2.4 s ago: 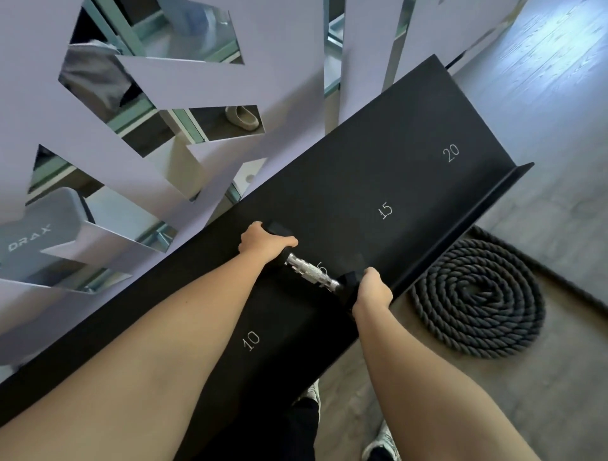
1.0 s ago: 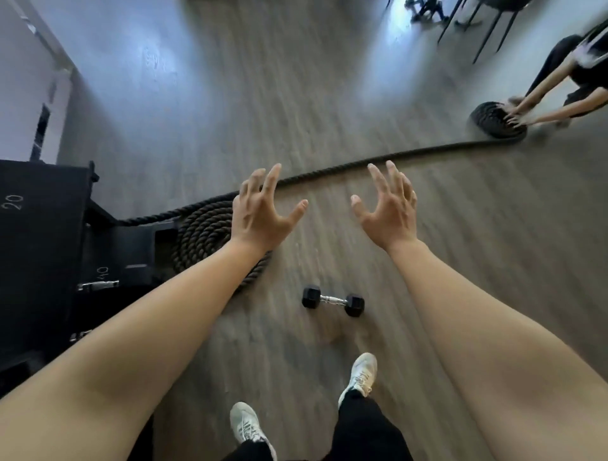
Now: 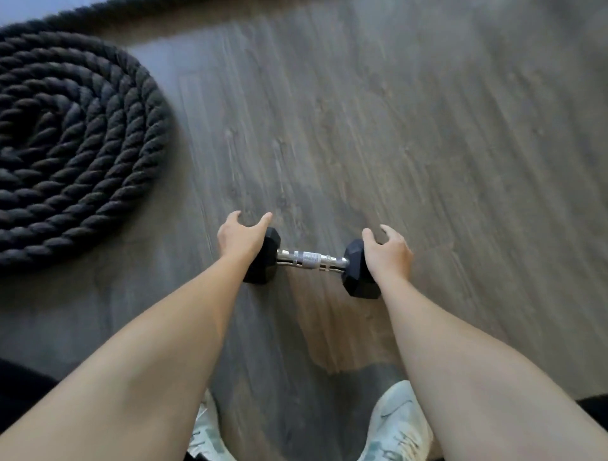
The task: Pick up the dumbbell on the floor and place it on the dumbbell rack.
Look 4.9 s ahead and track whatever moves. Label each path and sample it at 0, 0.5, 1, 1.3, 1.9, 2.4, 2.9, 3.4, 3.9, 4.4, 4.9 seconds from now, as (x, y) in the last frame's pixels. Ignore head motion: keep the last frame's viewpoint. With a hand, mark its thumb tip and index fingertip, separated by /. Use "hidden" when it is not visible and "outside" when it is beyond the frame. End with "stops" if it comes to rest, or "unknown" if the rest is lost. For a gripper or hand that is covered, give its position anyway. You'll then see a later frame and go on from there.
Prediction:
small black hex dumbbell: (311, 260) (311, 259) (247, 110) hidden hidden hidden hidden hidden hidden hidden hidden
left hand: (267, 212)/(242, 212) (274, 220)/(251, 239) outside unknown
right hand: (369, 229)/(380, 226) (367, 240)/(371, 253) (483, 3)/(465, 75) unknown

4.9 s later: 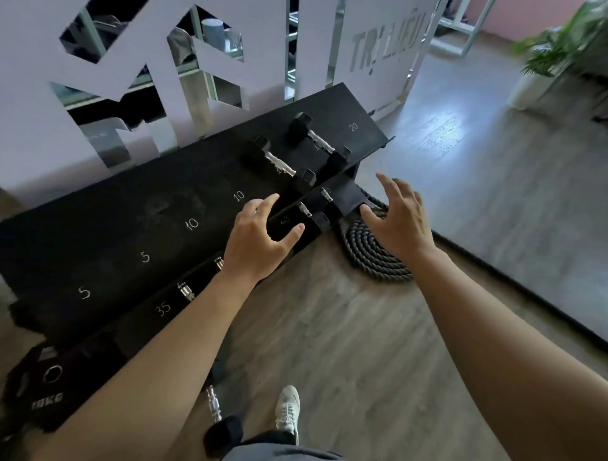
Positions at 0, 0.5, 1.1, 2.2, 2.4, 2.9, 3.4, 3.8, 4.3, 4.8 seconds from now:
large black hex dumbbell: (214, 403) (214, 403) (214, 403) (214, 403) (215, 403) (215, 404) (214, 403) (214, 404) (212, 407) (204, 378)
left hand: (299, 227)/(276, 198) (219, 402)/(196, 348) (136, 382)/(143, 351) (220, 353)/(218, 345) (219, 357)/(216, 351) (219, 363)/(214, 367) (216, 365)/(212, 370) (216, 366)/(210, 374) (212, 370)/(210, 373) (199, 342)/(203, 338)
right hand: (364, 205)/(381, 174) (314, 365)/(341, 323) (228, 422)/(266, 404) (245, 415)/(252, 420) (246, 414)/(251, 418) (240, 425)/(237, 426) (235, 425)/(233, 432) (234, 426)/(235, 430) (235, 430)/(237, 435) (233, 402)/(241, 397)

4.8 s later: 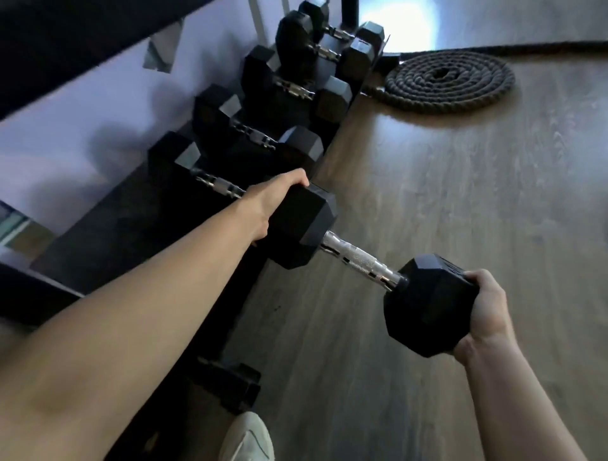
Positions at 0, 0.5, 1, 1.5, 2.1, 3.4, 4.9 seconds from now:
large black hex dumbbell: (359, 259) (206, 206) (186, 228) (183, 225) (177, 219) (168, 227) (163, 238)
left hand: (312, 182)/(307, 198) (157, 153)/(154, 168) (150, 195)/(145, 212) (146, 191)/(134, 211) (161, 214)/(120, 197) (144, 219)/(100, 194) (139, 238)/(95, 203)
right hand: (454, 273)/(441, 279) (304, 210)/(296, 233) (275, 223)/(273, 254) (262, 226)/(253, 221) (264, 225)/(249, 216) (225, 229)/(226, 236) (230, 242)/(234, 251)

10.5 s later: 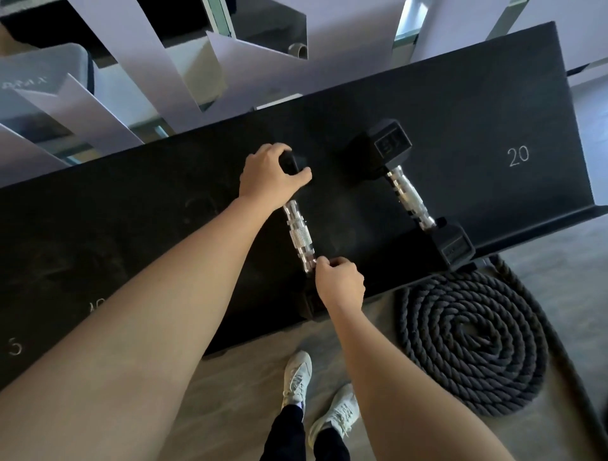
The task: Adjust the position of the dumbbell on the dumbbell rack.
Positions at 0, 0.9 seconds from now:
small black hex dumbbell: (299, 235) (307, 249)
left hand: (308, 169)/(287, 150) (433, 147)/(417, 111)
right hand: (327, 257)/(323, 264) (451, 224)/(437, 231)

